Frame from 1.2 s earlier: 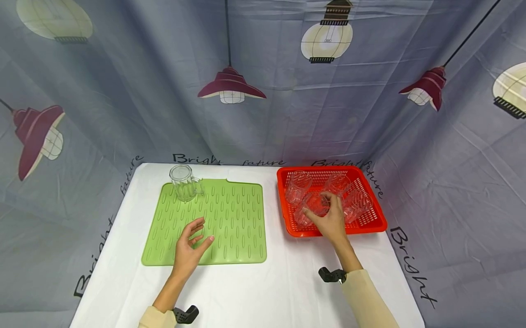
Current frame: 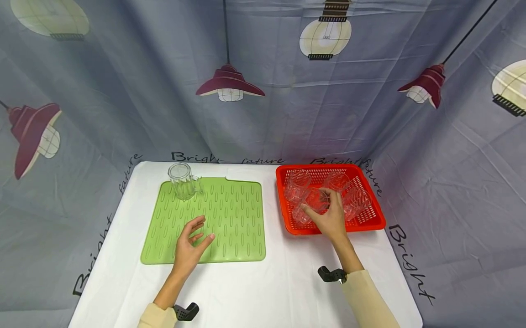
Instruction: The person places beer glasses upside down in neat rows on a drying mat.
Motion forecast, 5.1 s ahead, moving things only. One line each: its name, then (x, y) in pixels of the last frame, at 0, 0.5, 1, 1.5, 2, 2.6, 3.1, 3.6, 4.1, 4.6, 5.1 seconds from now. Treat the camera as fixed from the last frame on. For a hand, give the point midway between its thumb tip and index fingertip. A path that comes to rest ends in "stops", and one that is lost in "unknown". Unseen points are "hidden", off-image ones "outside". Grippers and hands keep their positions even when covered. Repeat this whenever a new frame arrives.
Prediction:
clear glass beer mug: (310, 207) (309, 206) (310, 205) (309, 204) (307, 203) (302, 203) (298, 203) (293, 206) (287, 209) (283, 212) (276, 218)
left hand: (215, 226) (216, 226) (216, 226) (217, 225) (218, 226) (218, 228) (219, 227) (221, 229) (222, 229) (224, 229) (226, 228)
right hand: (318, 197) (318, 196) (319, 196) (317, 195) (315, 194) (310, 194) (305, 195) (299, 198) (294, 202) (290, 205) (281, 211)

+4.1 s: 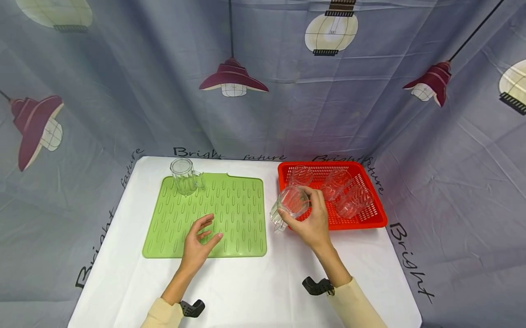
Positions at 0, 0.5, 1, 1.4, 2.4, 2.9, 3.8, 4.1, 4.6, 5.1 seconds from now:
clear glass beer mug: (289, 206) (286, 209) (278, 214) (272, 220) (269, 219) (264, 220) (258, 222) (257, 223) (253, 228) (251, 230)
left hand: (224, 225) (225, 225) (228, 225) (231, 225) (239, 229) (243, 230) (248, 233) (250, 233) (253, 237) (255, 239)
right hand: (296, 199) (292, 202) (283, 208) (277, 212) (273, 212) (269, 213) (263, 215) (262, 216) (259, 220) (257, 223)

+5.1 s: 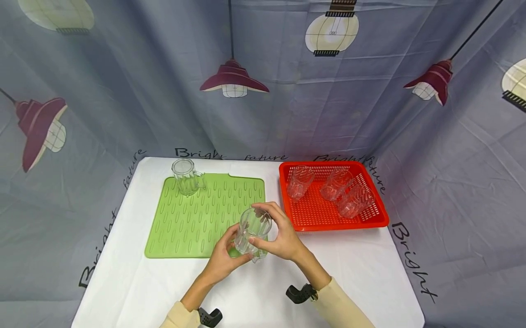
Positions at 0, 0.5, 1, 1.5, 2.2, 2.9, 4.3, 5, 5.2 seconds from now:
clear glass beer mug: (252, 230) (254, 230) (254, 229) (255, 231) (243, 238) (234, 232) (225, 205) (221, 193) (222, 190)
left hand: (256, 238) (257, 239) (256, 239) (252, 238) (246, 232) (241, 224) (233, 195) (230, 184) (231, 182)
right hand: (258, 222) (260, 222) (264, 218) (269, 212) (272, 212) (278, 213) (283, 222) (283, 229) (283, 230)

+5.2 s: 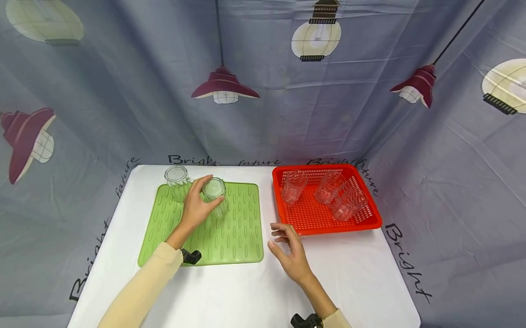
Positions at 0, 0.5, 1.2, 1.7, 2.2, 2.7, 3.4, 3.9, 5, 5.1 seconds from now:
clear glass beer mug: (215, 196) (214, 191) (216, 187) (217, 184) stops
left hand: (224, 187) (224, 183) (224, 178) (223, 176) (220, 178) (214, 187) (213, 207) (213, 217) (212, 222) (212, 223)
right hand: (277, 234) (279, 237) (277, 238) (278, 239) (277, 240) (275, 240) (275, 240) (277, 238) (299, 202) (303, 199)

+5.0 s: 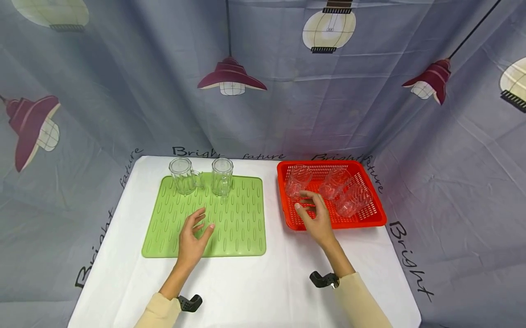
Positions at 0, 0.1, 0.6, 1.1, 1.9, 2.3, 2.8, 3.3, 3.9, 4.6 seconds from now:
right hand: (304, 199) (308, 195) (316, 190) (313, 183) (313, 176) (310, 174) (308, 173) (306, 172) (307, 174) (313, 178)

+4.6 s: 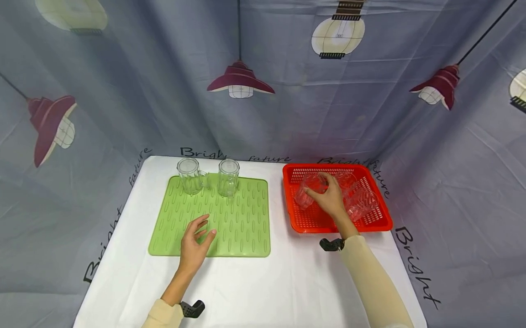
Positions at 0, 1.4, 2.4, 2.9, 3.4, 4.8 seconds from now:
clear glass beer mug: (310, 190) (313, 199) (315, 203) (315, 205) (314, 205) (295, 211)
left hand: (219, 223) (223, 221) (226, 223) (228, 223) stops
right hand: (319, 181) (322, 190) (327, 193) (326, 196) (325, 197) (305, 204)

